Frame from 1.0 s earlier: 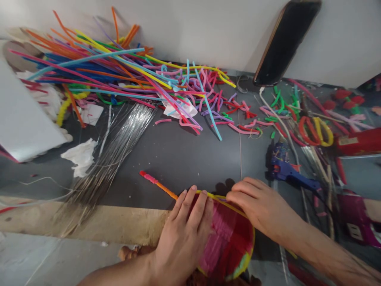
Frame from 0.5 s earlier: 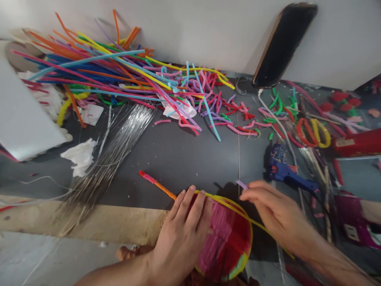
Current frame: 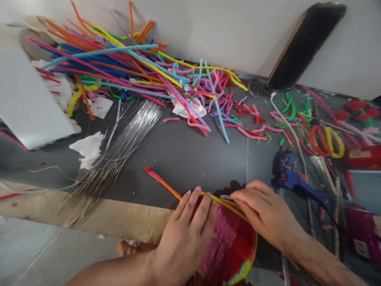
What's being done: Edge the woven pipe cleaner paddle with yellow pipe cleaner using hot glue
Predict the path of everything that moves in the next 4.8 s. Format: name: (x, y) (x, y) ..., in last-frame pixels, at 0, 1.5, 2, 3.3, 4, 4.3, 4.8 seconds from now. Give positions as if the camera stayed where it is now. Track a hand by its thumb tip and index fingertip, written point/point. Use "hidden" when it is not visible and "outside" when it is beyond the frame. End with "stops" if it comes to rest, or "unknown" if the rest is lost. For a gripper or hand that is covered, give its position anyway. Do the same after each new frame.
short purple pipe cleaner piece: (226, 197) (247, 198) (247, 195) (244, 199) (235, 202) (248, 203) (270, 205)
left hand: (214, 226)/(214, 202) (210, 222)/(217, 202) (208, 218)/(218, 201) (228, 233)/(226, 211) (226, 230)/(226, 212) (228, 231)/(225, 210) (227, 231)/(227, 206)
right hand: (239, 198)/(230, 199) (254, 214)/(244, 210) (255, 215)/(243, 205) (262, 205)/(250, 201) (251, 201)/(241, 205) (256, 206)/(245, 208) (287, 221)/(272, 216)

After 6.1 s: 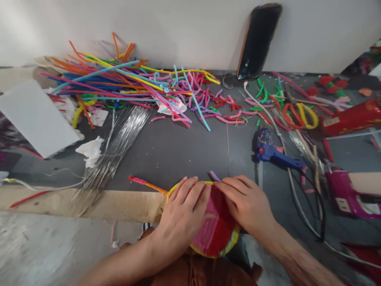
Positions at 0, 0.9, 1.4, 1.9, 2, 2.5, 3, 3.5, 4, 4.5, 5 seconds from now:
woven pink and red pipe cleaner paddle: (206, 218) (206, 217) (207, 218) (202, 219) (199, 218) (195, 217) (196, 215) stops
yellow pipe cleaner: (211, 184) (217, 184) (216, 184) (208, 184) (206, 183) (202, 182) (203, 182) (207, 182) (210, 181) (210, 181) (207, 183)
blue hot glue gun: (272, 153) (272, 153) (272, 153) (272, 153) (272, 153) (272, 153) (272, 153) (272, 153) (269, 149) (337, 161) (253, 183)
short purple pipe cleaner piece: (215, 176) (238, 182) (234, 181) (236, 179) (232, 178) (215, 170) (213, 170) (228, 169) (230, 148) stops
left hand: (212, 209)/(208, 186) (211, 205)/(215, 185) (206, 200)/(206, 180) (175, 194)/(173, 175) (168, 197)/(167, 179) (189, 206)/(198, 190) (189, 203)/(199, 189) (192, 199)/(201, 184) (194, 199)/(202, 186) (193, 192)/(202, 186) (193, 195)/(203, 187)
right hand: (227, 189)/(214, 184) (245, 199)/(233, 190) (241, 199)/(230, 189) (237, 200)/(230, 188) (231, 199)/(225, 186) (215, 186)/(209, 178) (214, 182)/(209, 180) (229, 183)/(221, 176) (275, 160)/(273, 136) (313, 170)/(297, 152) (250, 184)/(239, 174)

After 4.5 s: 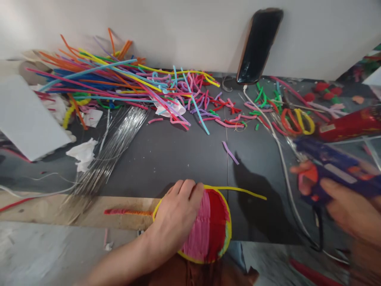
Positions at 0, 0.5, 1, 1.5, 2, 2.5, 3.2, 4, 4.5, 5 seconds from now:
blue hot glue gun: (336, 171) (252, 191) (250, 192) (252, 192) (253, 193) (253, 193) (256, 194) (255, 193) (278, 194) (278, 180)
left hand: (191, 198)/(201, 192) (191, 201)/(201, 193) (190, 205)/(201, 194) stops
right hand: (313, 180)/(297, 160) (250, 192)/(238, 180) (245, 194)/(236, 179) (244, 194)/(239, 180) (245, 193)/(239, 181) (243, 194)/(238, 181) (244, 194)/(241, 181) (243, 198)/(239, 181) (264, 196)/(260, 175) unknown

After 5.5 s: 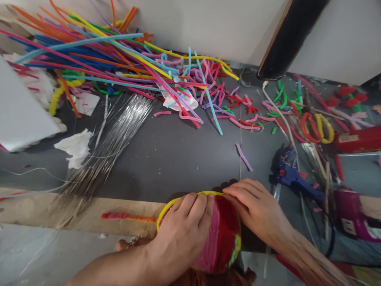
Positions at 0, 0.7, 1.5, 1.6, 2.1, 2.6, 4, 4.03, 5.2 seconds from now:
yellow pipe cleaner: (212, 193) (214, 193) (217, 193) (218, 193) (220, 193) (222, 194) (231, 201) (231, 201) (216, 194)
left hand: (200, 216)/(210, 201) (199, 211)/(209, 197) (201, 209)/(213, 196) (200, 208)/(214, 194) (200, 209)/(215, 193) (210, 211)/(217, 196) (218, 206)/(217, 206) (217, 204)/(217, 207) (209, 214)/(209, 194)
right hand: (228, 195)/(223, 193) (236, 205)/(225, 196) (245, 212)/(229, 198) (245, 211)/(230, 197) (244, 223)/(235, 207) (246, 223)/(233, 205) (233, 237)/(236, 219) (233, 236)/(236, 219) (235, 221)/(225, 202)

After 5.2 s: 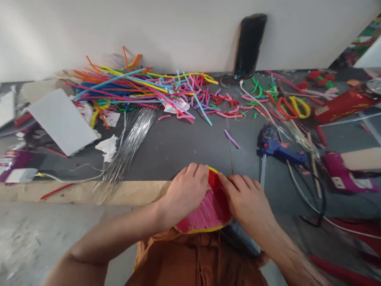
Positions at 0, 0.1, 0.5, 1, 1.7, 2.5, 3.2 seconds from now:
left hand: (207, 184)/(206, 170) (208, 184)/(209, 166) (209, 183)/(211, 168) (215, 189)/(210, 171) (214, 192)/(217, 172) (215, 191)/(217, 172) (214, 191)/(217, 168)
right hand: (231, 188)/(220, 175) (231, 188)/(220, 174) (230, 188)/(219, 174) (232, 193)/(225, 182) (234, 192)/(225, 185) (237, 192)/(225, 185) (293, 146)/(291, 134)

